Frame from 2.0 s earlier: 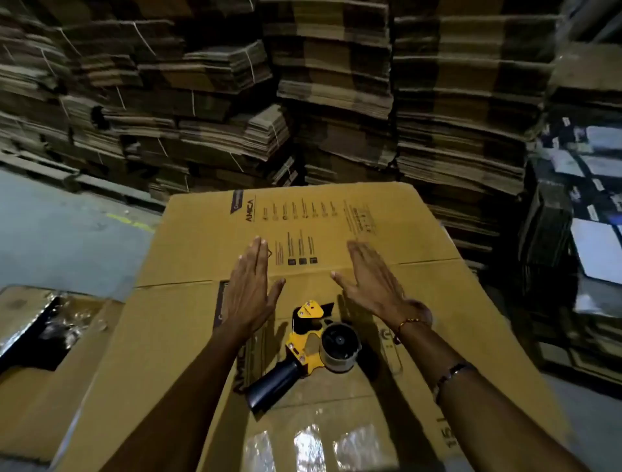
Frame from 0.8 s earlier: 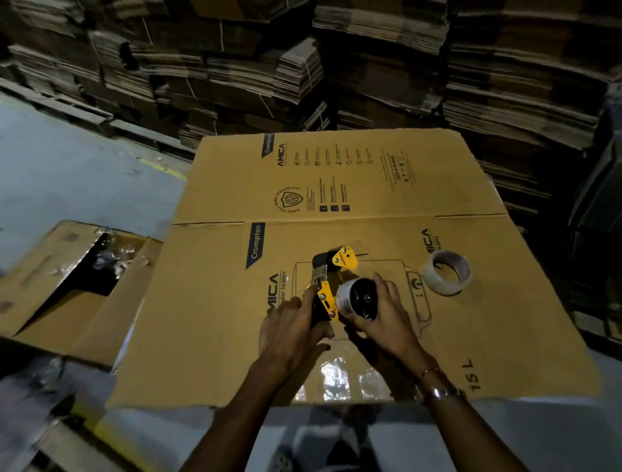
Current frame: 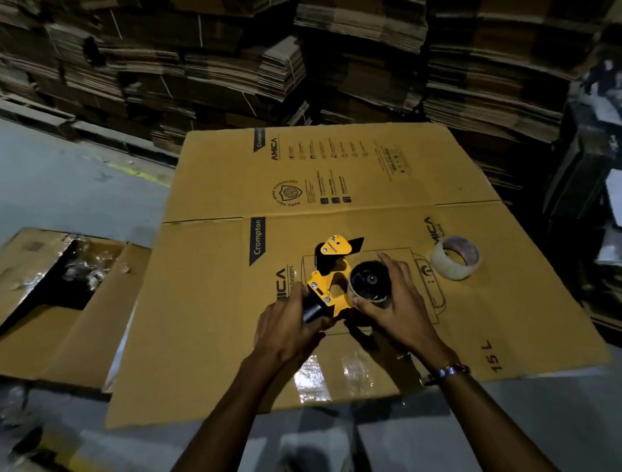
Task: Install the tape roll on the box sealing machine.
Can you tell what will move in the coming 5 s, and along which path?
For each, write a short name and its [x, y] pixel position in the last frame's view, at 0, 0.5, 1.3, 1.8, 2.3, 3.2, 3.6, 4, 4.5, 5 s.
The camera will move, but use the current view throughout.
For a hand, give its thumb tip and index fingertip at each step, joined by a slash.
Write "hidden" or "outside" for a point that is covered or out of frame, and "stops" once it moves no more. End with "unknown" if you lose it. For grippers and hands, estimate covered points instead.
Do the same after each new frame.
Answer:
yellow and black tape dispenser: [333, 286] [343, 303] [347, 337] [352, 348] [352, 354] [352, 362] [353, 361] [350, 359] [346, 369] [345, 363]
nearly empty tape roll: [369, 284] [375, 302] [380, 335] [381, 355] [386, 359] [392, 365] [392, 364] [388, 368] [380, 374] [381, 372]
left hand: [334, 317]/[309, 299] [335, 315]/[320, 300] [326, 319]/[313, 308] [321, 338]/[312, 319] [320, 341]/[314, 331] [332, 346]/[324, 329] [334, 347]/[326, 326] [325, 338]/[319, 318] [343, 365]/[341, 340] [345, 358]/[346, 338]
right hand: [354, 299]/[381, 252] [361, 303]/[389, 262] [368, 332]/[393, 285] [368, 346]/[391, 306] [370, 347]/[397, 316] [368, 355]/[400, 311] [369, 358]/[401, 308] [367, 362]/[399, 307] [363, 370]/[387, 310] [370, 360]/[385, 317]

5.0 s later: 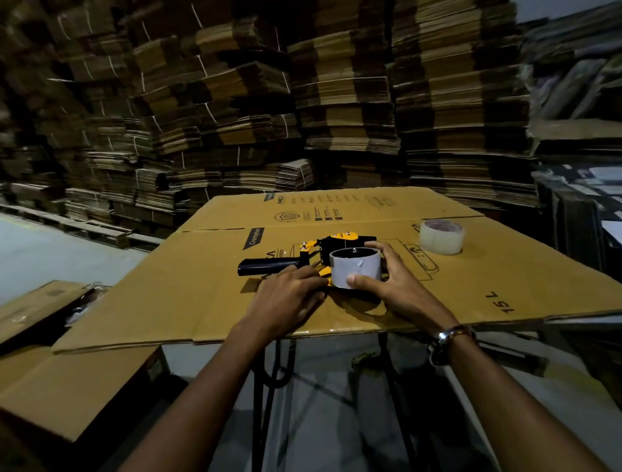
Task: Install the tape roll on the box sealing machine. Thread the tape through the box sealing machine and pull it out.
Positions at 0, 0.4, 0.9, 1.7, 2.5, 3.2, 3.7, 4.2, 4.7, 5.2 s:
nearly empty tape roll: [356, 268] [353, 275] [346, 278] [349, 280] [366, 267] [366, 268] [366, 270] [366, 273] [364, 272] [361, 270]
left hand: [325, 290]/[328, 279] [324, 291]/[322, 285] [342, 298]/[322, 255] [315, 258]/[304, 237] [325, 266]/[301, 257] [325, 274]/[302, 259] stops
right hand: [349, 278]/[363, 242] [349, 290]/[357, 247] [346, 284]/[357, 248] [339, 300]/[349, 254] [346, 291]/[373, 237] [348, 297]/[368, 245] [348, 295]/[369, 244] [348, 302]/[366, 244] stops

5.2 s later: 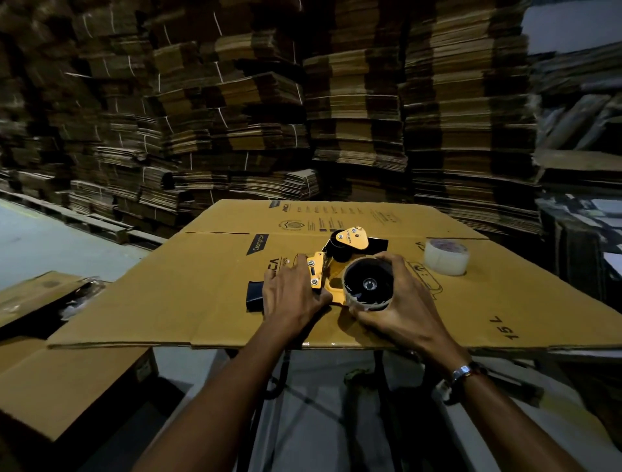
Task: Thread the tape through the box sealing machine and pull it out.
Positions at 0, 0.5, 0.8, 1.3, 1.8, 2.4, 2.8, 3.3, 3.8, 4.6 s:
nearly empty tape roll: [368, 285] [413, 268] [458, 288] [488, 292] stops
full clear tape roll: [446, 257] [446, 257] [446, 257] [446, 257] [445, 255] [421, 246] [373, 259] [369, 267] [370, 272] [366, 292]
left hand: [329, 287]/[307, 270] [325, 280]/[300, 265] [326, 275]/[299, 267] [327, 277]/[303, 264] [332, 274]/[301, 249] [338, 274]/[305, 239] [337, 280]/[307, 240] [331, 279]/[309, 246] [328, 280]/[310, 249] [331, 282]/[311, 252]
right hand: [349, 312]/[371, 257] [405, 267]/[406, 256] [438, 291]/[458, 271] [470, 260]/[486, 252] [443, 255]/[448, 257] [407, 240]/[415, 220] [367, 254]/[361, 226] [341, 258]/[345, 241] [351, 259]/[350, 239] [344, 292]/[339, 267]

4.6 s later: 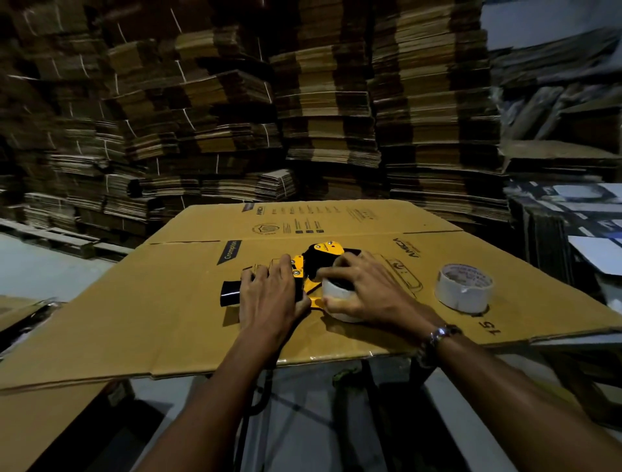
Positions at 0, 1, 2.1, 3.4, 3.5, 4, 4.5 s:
left hand: [307, 289]/[285, 258] [312, 291]/[281, 246] [308, 296]/[289, 256] [314, 301]/[316, 283] [335, 306]/[324, 278] [353, 319]/[322, 273] [355, 317]/[319, 274]
right hand: [321, 299]/[316, 272] [339, 318]/[368, 252] [345, 317]/[359, 271] [362, 306]/[366, 285] [359, 306]/[368, 288] [358, 304]/[368, 287] [352, 309]/[362, 285]

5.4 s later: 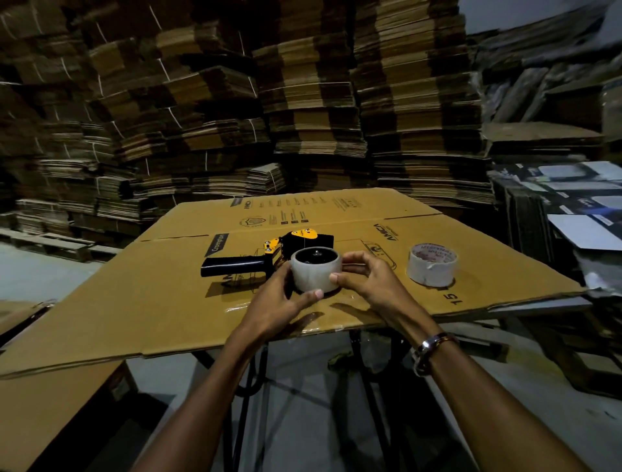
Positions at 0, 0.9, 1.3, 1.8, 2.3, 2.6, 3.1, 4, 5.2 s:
full clear tape roll: [316, 270] [310, 282] [307, 286] [307, 290] [310, 291] [309, 289] [308, 289] [308, 284] [312, 281]
left hand: [320, 294]/[303, 258] [314, 296]/[296, 255] [316, 300]/[297, 258] [325, 302]/[298, 255] [324, 300]/[298, 252] [313, 301]/[295, 252] [313, 294]/[290, 249] [294, 272]/[278, 257] [298, 279]/[288, 253]
right hand: [328, 277]/[338, 261] [321, 292]/[321, 265] [327, 291]/[328, 273] [324, 293]/[331, 276] [322, 302]/[330, 278] [321, 301]/[322, 268] [324, 298]/[335, 279] [336, 271]/[331, 267] [314, 296]/[326, 252]

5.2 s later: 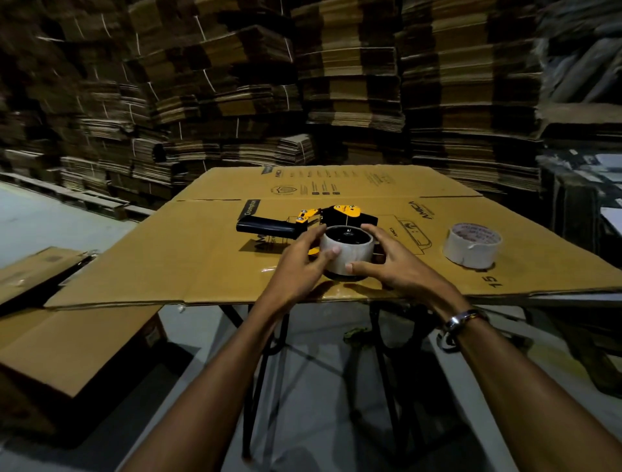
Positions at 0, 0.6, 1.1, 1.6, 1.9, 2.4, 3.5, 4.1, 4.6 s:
yellow and black tape dispenser: [313, 227] [314, 227] [314, 227] [314, 227] [314, 227] [314, 227] [314, 227] [316, 234] [328, 247]
full clear tape roll: [347, 250] [347, 250] [347, 249] [348, 249] [350, 248] [348, 247] [350, 248] [359, 241] [361, 235]
left hand: [334, 247]/[324, 220] [315, 246]/[319, 243] [318, 239]/[319, 240] [317, 247]/[319, 250] [324, 248]/[325, 251] [329, 249]/[328, 251] [313, 247]/[313, 250] [293, 242]/[284, 224] [347, 256]/[322, 258]
right hand: [348, 265]/[361, 223] [346, 263]/[361, 223] [351, 263]/[361, 220] [348, 263]/[360, 222] [350, 261]/[364, 221] [340, 258]/[357, 218] [346, 261]/[357, 220] [353, 251]/[365, 223] [356, 245]/[370, 220]

